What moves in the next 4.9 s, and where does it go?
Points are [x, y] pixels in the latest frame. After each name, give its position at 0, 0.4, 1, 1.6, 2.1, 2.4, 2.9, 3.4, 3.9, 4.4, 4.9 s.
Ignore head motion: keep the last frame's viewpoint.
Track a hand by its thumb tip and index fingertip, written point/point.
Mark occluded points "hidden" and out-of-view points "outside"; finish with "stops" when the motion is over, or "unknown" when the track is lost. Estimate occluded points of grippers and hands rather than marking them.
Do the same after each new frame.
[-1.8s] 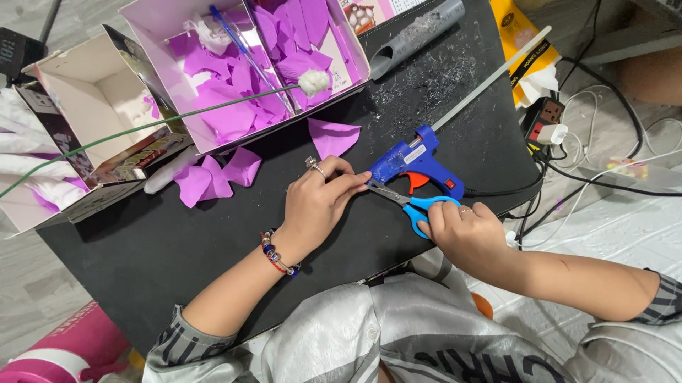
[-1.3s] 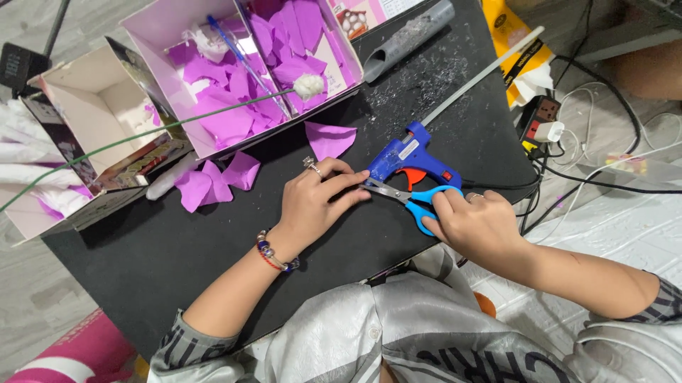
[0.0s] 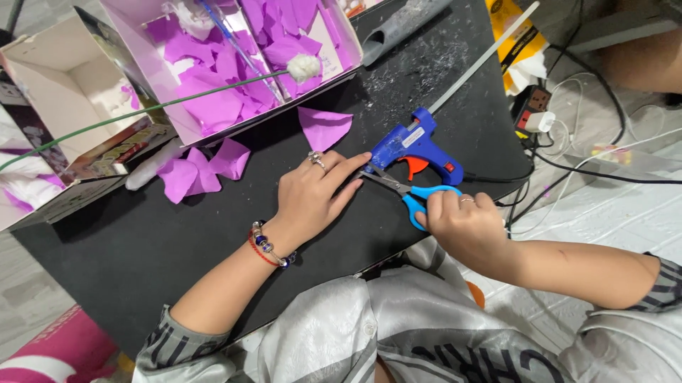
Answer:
blue-handled scissors: [409, 193] [409, 193] [406, 197] [400, 200] [427, 203] [438, 192] [425, 187] [416, 183] [421, 179] [428, 178] [432, 176]
blue hot glue gun: [412, 144] [412, 144] [412, 144] [412, 144] [412, 144] [412, 144] [412, 144] [412, 144] [412, 144] [426, 129] [443, 125]
left hand: [359, 179]/[367, 158] [357, 177]/[361, 155] [356, 178]/[360, 155] [358, 177]/[364, 157] [359, 177]/[367, 156] [361, 182]/[375, 166] [360, 181]/[354, 162] [363, 184]/[366, 147] [368, 175]/[373, 154] [374, 169]/[379, 151] [380, 162]/[377, 154]
right hand: [420, 209]/[445, 200] [415, 208]/[443, 200] [413, 213]/[439, 206] [401, 221]/[432, 216] [430, 229]/[444, 227] [434, 215]/[445, 204] [433, 199]/[449, 178] [430, 193]/[450, 180] [438, 187]/[452, 169] [445, 189]/[454, 169] [449, 184]/[459, 166]

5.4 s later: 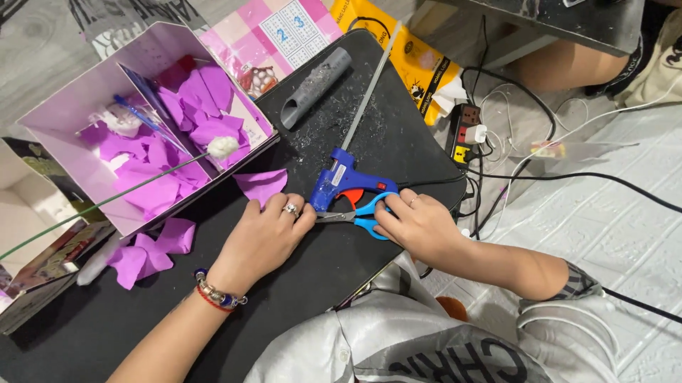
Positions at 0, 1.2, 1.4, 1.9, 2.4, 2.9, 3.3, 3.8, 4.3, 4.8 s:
blue-handled scissors: [358, 217] [350, 219] [350, 224] [355, 223] [361, 227] [360, 232] [387, 206] [293, 251] hidden hidden
blue hot glue gun: [342, 179] [335, 180] [336, 183] [341, 183] [345, 186] [344, 181] [344, 179] [335, 166] [333, 183] [332, 180]
left hand: [301, 216]/[302, 207] [292, 220]/[293, 210] [300, 227]/[292, 213] [299, 219]/[301, 214] [305, 221]/[304, 218] [317, 223]/[296, 211] [316, 217]/[314, 212] [290, 231]/[293, 229] [305, 226]/[309, 220] [310, 226]/[319, 218]
right hand: [372, 219]/[378, 204] [366, 225]/[375, 217] [371, 229]/[381, 222] [370, 230]/[378, 218] [374, 231]/[387, 225] [381, 243]/[387, 239] [399, 221]/[401, 216] [326, 245]/[328, 223] [213, 217]/[221, 236] [218, 213]/[214, 224]

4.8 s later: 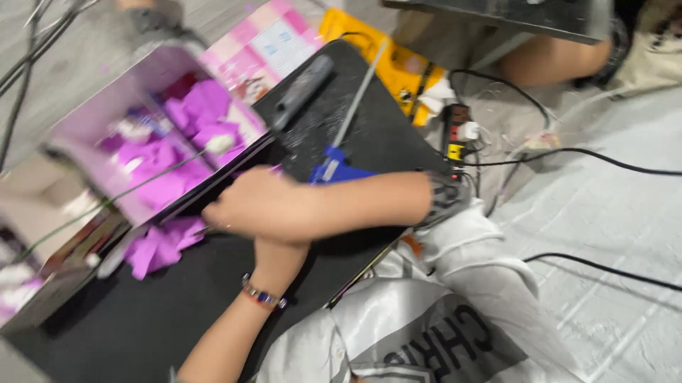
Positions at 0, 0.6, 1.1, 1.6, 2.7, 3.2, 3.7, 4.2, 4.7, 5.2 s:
blue-handled scissors: hidden [215, 109] [223, 131] stops
blue hot glue gun: [334, 171] [327, 182] [331, 185] [335, 188] [382, 270] [378, 269] [338, 292] [290, 272] [291, 267] [291, 264]
left hand: [315, 214]/[324, 206] [299, 219]/[301, 208] [301, 231]/[310, 208] [324, 226]/[310, 220] [347, 304]/[338, 304] [341, 303]/[332, 311] [298, 306]/[283, 311] [248, 294]/[250, 261] [257, 290]/[257, 259] [255, 290]/[260, 259]
right hand: [233, 203]/[230, 213] [246, 111]/[252, 103] [269, 217]/[202, 187] [372, 175]/[379, 179] [403, 297]/[394, 284] [425, 302]/[387, 263] [340, 323]/[312, 311] [293, 280]/[272, 277] [300, 275]/[279, 274] [296, 270]/[272, 267]

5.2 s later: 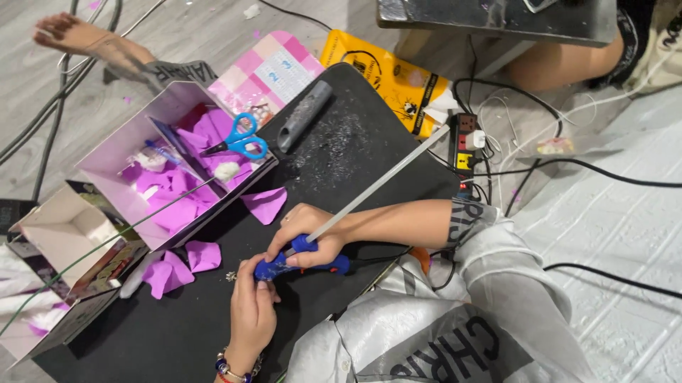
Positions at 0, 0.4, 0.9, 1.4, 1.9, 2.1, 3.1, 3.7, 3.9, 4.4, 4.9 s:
blue hot glue gun: [293, 260] [285, 266] [286, 260] [286, 264] [293, 272] [290, 266] [285, 244] [290, 245] [292, 242] [296, 242] [293, 251]
left hand: [261, 284]/[266, 256] [256, 293]/[262, 264] [255, 291]/[260, 263] [263, 296]/[265, 271] [269, 296]/[275, 271] [260, 293]/[267, 267] [260, 281]/[257, 257] [265, 277]/[263, 252] [267, 276]/[263, 250] [273, 277]/[271, 250] [267, 281]/[267, 254]
right hand: [296, 262]/[274, 259] [294, 272]/[267, 270] [297, 268]/[263, 266] [293, 271]/[261, 269] [294, 286]/[267, 282] [298, 278]/[263, 274] [305, 237]/[256, 241] [309, 239]/[267, 250] [312, 235]/[267, 245] [309, 238]/[263, 240] [309, 248]/[262, 246]

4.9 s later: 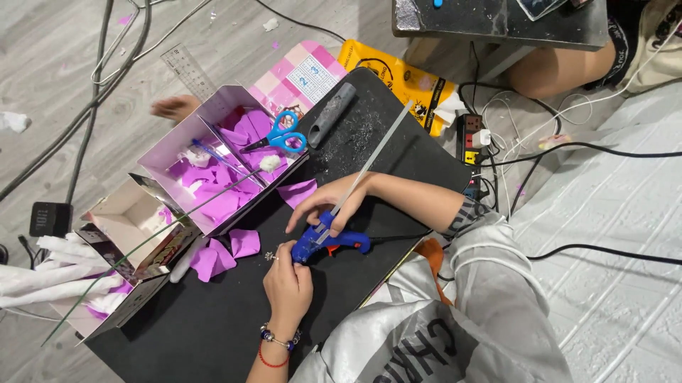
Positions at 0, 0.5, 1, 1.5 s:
blue hot glue gun: [321, 237] [322, 241] [316, 226] [305, 218]
left hand: [297, 266]/[296, 241] [296, 270]/[294, 244] [293, 259]/[291, 234] [288, 261]/[282, 233]
right hand: [336, 233]/[293, 232] [338, 239]/[301, 240] [332, 221]/[296, 223] [299, 209]/[279, 210]

